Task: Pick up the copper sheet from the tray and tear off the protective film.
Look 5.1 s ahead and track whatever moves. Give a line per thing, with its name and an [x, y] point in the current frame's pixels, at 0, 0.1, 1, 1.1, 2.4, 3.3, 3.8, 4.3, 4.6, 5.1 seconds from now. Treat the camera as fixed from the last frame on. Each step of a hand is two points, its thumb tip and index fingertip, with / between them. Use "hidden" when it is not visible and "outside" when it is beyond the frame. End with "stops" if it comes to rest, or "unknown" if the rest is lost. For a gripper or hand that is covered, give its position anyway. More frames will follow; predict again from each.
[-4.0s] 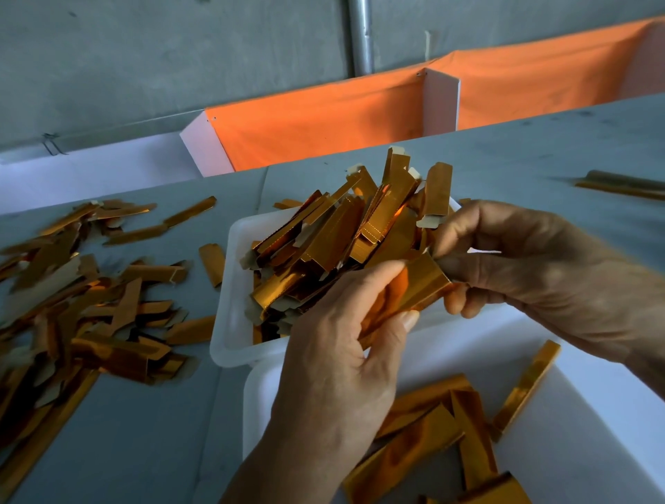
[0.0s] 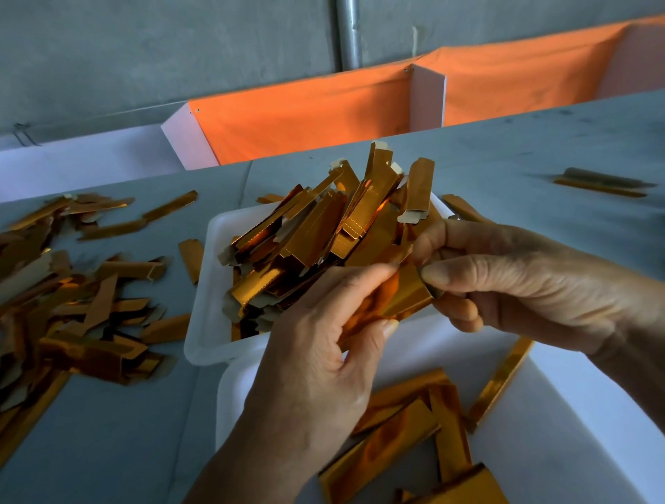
copper foil sheet folded into a sleeve: hidden hidden [385, 297] [385, 297] [390, 297] [403, 298] [410, 310] [411, 306] [406, 300] [398, 290]

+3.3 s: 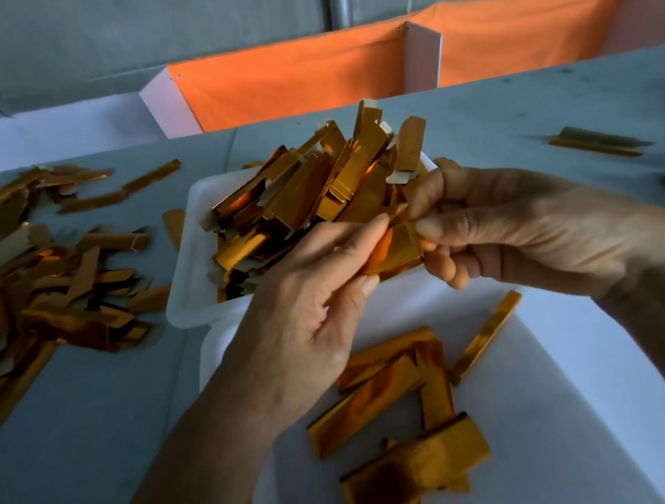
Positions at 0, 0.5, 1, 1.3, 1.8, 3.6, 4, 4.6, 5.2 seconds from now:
copper foil sheet folded into a sleeve: [387, 253] [395, 264] [395, 260] [391, 254] [382, 243] [383, 247] [378, 253] [332, 217] [354, 255]
left hand: [374, 273]/[390, 211] [383, 280]/[404, 214] [390, 275]/[407, 209] [384, 265]/[394, 204] [373, 259]/[380, 198] [374, 261]/[386, 189] [383, 266]/[399, 210] [332, 221]/[296, 189] [347, 242]/[378, 201]

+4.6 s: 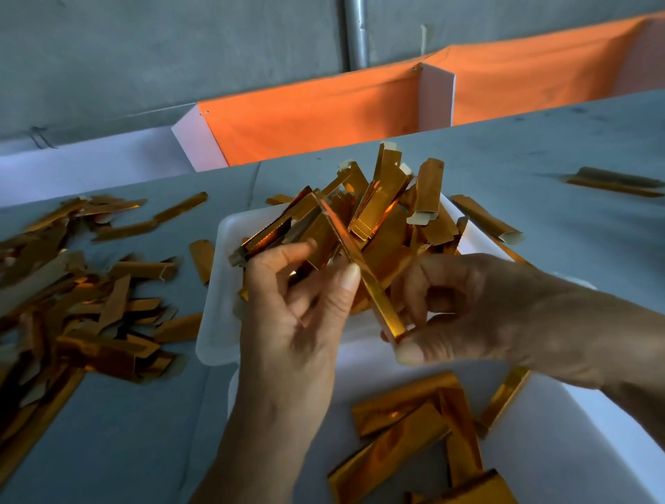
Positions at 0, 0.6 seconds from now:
copper foil sheet folded into a sleeve: [361, 266] [382, 305]
left hand: [363, 273]/[327, 239] [375, 291]/[404, 251]
right hand: [359, 379]/[375, 337] [400, 251]/[399, 254]

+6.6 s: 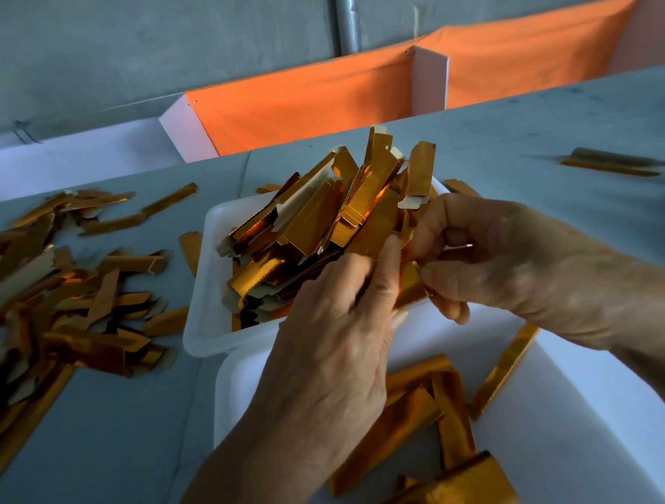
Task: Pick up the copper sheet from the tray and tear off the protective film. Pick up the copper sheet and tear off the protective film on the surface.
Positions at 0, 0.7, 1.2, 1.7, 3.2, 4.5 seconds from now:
copper foil sheet folded into a sleeve: [407, 285] [416, 287] [412, 293] [404, 412] stops
creased copper foil sheet: hidden hidden hidden hidden [366, 193] [356, 167]
right hand: [406, 280]/[414, 265] [426, 262]/[414, 259] [410, 266]/[407, 276] [430, 289]/[430, 297] [370, 206]/[370, 207] [364, 176]/[349, 187]

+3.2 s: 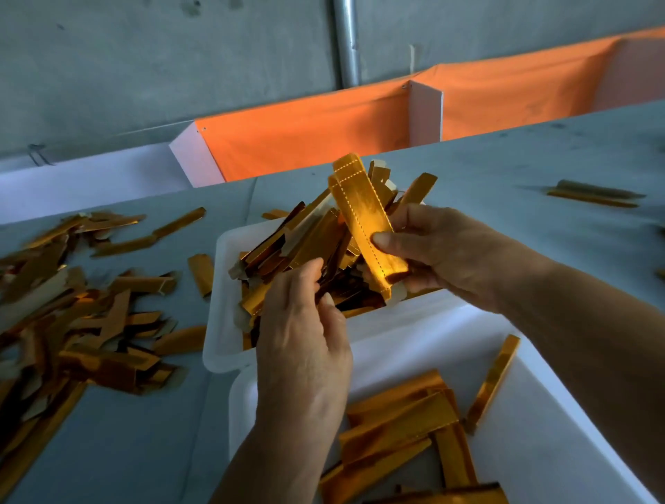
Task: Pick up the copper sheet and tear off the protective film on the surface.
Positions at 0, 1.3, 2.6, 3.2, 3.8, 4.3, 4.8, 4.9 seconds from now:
creased copper foil sheet: [367, 225] [357, 200] [396, 310] [400, 304] [402, 299] [404, 304] [395, 287] [395, 288]
left hand: [324, 291]/[324, 251] [336, 305]/[346, 287] [433, 330]/[404, 256] [404, 333]/[378, 281] [413, 325]/[388, 264] [401, 321]/[387, 278] [381, 309]/[374, 254] [387, 312]/[380, 254]
right hand: [370, 237]/[370, 238] [365, 208]/[351, 217] [402, 272]/[388, 268] [429, 277]/[423, 301] [441, 297]/[416, 290] [426, 299]/[398, 299] [423, 273]/[399, 287] [421, 277]/[404, 286]

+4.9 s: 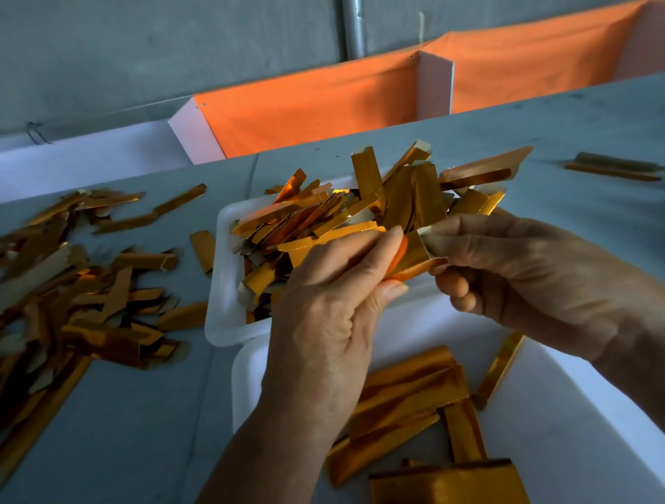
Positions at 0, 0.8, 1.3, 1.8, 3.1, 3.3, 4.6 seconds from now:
creased copper foil sheet: [407, 258] [395, 274] [394, 280] [380, 274] [392, 280] stops
left hand: [397, 283]/[390, 222] [402, 293]/[399, 233] [406, 297]/[405, 241] [406, 289]/[396, 254] [416, 298]/[404, 265] [406, 297]/[405, 261] [423, 297]/[411, 240]
right hand: [436, 245]/[417, 255] [432, 238]/[426, 248] [431, 276]/[432, 257] [456, 264]/[427, 252] [433, 271]/[427, 258] [428, 270]/[423, 256] [446, 261]/[414, 278]

